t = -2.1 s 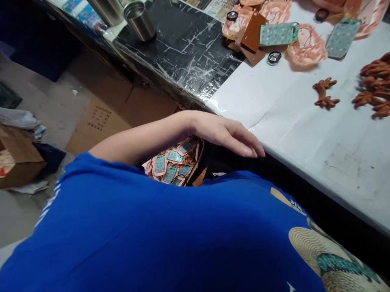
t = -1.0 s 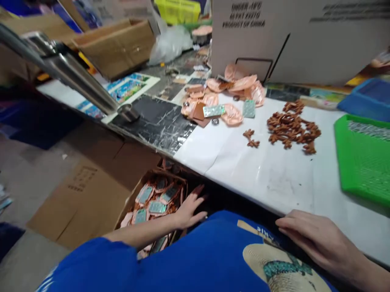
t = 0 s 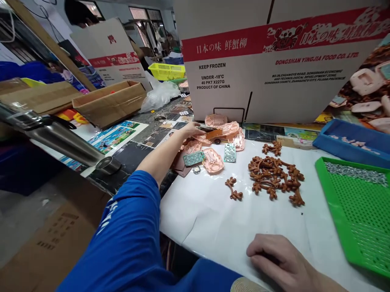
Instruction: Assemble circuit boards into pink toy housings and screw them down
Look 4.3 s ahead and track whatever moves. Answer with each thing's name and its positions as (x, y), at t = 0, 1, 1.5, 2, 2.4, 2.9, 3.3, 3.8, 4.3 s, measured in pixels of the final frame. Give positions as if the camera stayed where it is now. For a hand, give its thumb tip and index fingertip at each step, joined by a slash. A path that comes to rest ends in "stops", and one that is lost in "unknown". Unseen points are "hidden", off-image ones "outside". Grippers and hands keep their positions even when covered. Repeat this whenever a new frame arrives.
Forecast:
pink toy housing: hidden outside outside (252, 240) (259, 291) (263, 264) (263, 253) (264, 249) (259, 244)
green circuit board with brown back: (206, 128) (269, 229) (244, 201) (218, 216) (220, 287) (235, 263) (239, 252) (240, 263) (240, 265)
small round black speaker: hidden hidden hidden hidden (229, 236) (242, 217) (280, 257) (281, 256) (269, 245)
left hand: (204, 130)/(201, 126) (256, 240)/(254, 217) (256, 234)/(249, 210) (240, 233)/(238, 220) (234, 279)/(240, 269) (239, 260)/(245, 247) (251, 255)/(255, 248) (249, 265)/(257, 255) (248, 267)/(258, 258)
right hand: (254, 255)/(253, 264) (296, 242)/(288, 218) (262, 247)/(246, 224) (269, 233)/(260, 219) (265, 250)/(260, 244) (244, 218)/(237, 215) (280, 253)/(278, 249) (283, 253)/(277, 247) (273, 244)/(266, 238)

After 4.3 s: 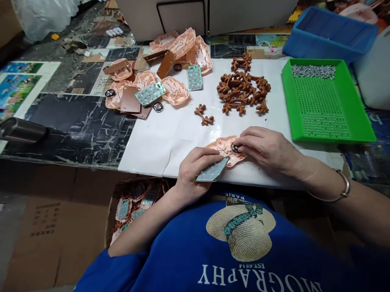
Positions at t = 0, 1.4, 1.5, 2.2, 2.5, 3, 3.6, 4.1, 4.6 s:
pink toy housing: (227, 151) (231, 157) (232, 158) (238, 157) (237, 157) (238, 156) stops
green circuit board with brown back: (212, 170) (208, 151) (210, 145) (260, 127) (264, 138) (263, 142) (257, 139) (254, 137) (255, 142)
small round black speaker: (235, 148) (239, 152) (241, 153) (244, 158) (245, 157) (243, 155) stops
left hand: (219, 169)/(226, 160) (219, 154)/(223, 152) (218, 148)/(221, 150) (240, 152)/(232, 141) (240, 159)/(237, 155) (240, 158)/(233, 162) (241, 160)/(234, 161) (240, 161)/(234, 161) (241, 157)/(233, 161)
right hand: (239, 147)/(234, 147) (241, 147)/(235, 147) (240, 144)/(234, 140) (255, 130)/(251, 134) (259, 143)/(257, 146) (257, 147)/(258, 140) (255, 144)/(250, 129) (254, 141)/(243, 120) (255, 146)/(241, 123)

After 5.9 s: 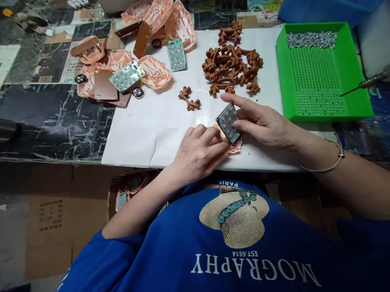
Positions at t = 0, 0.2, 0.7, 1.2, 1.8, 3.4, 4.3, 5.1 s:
pink toy housing: (228, 142) (227, 143) (215, 146) (217, 148) (215, 146) (237, 143) (249, 141) (248, 142)
green circuit board with brown back: (229, 123) (225, 125) (222, 131) (221, 143) (221, 143) (234, 141) (247, 139) (246, 140)
gray electric screwdriver: (380, 78) (380, 78) (380, 78) hidden hidden hidden outside outside
left hand: (230, 153)/(226, 147) (229, 154)/(227, 148) (213, 159)/(202, 123) (224, 156)/(201, 110) (223, 157)/(198, 111) (227, 150)/(226, 150) (240, 151)/(235, 157) (240, 152)/(237, 155)
right hand: (233, 124)/(218, 96) (229, 126)/(213, 104) (225, 130)/(217, 124) (223, 145)/(213, 138) (225, 153)/(212, 139) unknown

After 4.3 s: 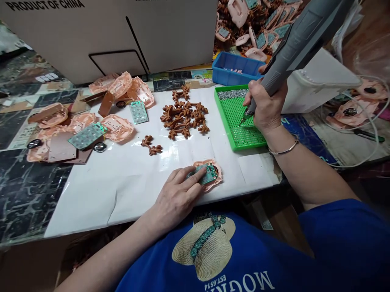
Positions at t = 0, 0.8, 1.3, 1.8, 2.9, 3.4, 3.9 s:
gray electric screwdriver: (297, 47) (270, 103) (253, 116) (250, 116) (300, 44) (300, 45) hidden
left hand: (201, 186)/(198, 193) (201, 188)/(200, 190) (200, 188)/(201, 190) (201, 188)/(202, 190) (195, 185)/(197, 177) stops
right hand: (248, 81)/(261, 72) (225, 113)/(235, 123) (203, 137)/(210, 115) (198, 147)/(209, 129) (252, 80)/(265, 70) (252, 78)/(260, 69) unknown

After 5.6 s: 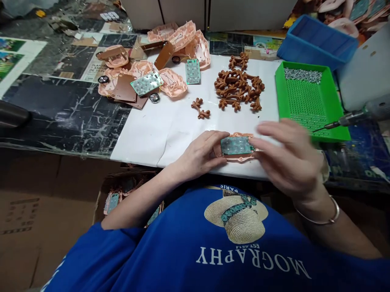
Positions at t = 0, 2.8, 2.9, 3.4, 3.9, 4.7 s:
pink toy housing: (237, 148) (253, 145) (253, 145) (252, 144) (255, 143) (256, 143)
green circuit board with brown back: (236, 145) (251, 142) (251, 142) (250, 141) (253, 142) (254, 142)
gray electric screwdriver: (372, 112) (337, 109) (337, 109) (333, 116) (344, 115) (366, 113)
left hand: (226, 160)/(232, 136) (244, 154)/(246, 145) (244, 154)/(246, 145) (245, 153)/(246, 146) (248, 155)/(249, 146) (253, 155)/(243, 154)
right hand: (244, 155)/(238, 144) (275, 128)/(304, 94) (273, 129)/(303, 94) (270, 131)/(304, 95) unknown

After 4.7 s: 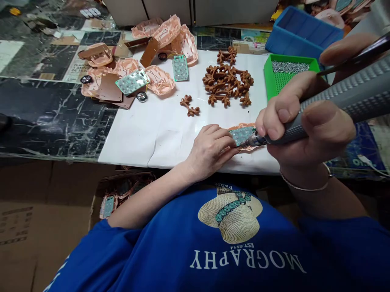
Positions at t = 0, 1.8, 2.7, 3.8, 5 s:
pink toy housing: (245, 138) (237, 136) (236, 142) (206, 132) (199, 138)
green circuit board with brown back: (243, 136) (235, 135) hidden (205, 130) (199, 135)
gray electric screwdriver: (344, 101) (307, 85) hidden outside outside
brown plastic antler piece: hidden hidden hidden (231, 95) (214, 115)
left hand: (242, 149)/(233, 149) (229, 146)/(227, 142) (230, 146)/(228, 141) (209, 142)/(209, 131) (206, 120)/(208, 121)
right hand: (298, 105)/(327, 63) (248, 100)/(271, 66) unknown

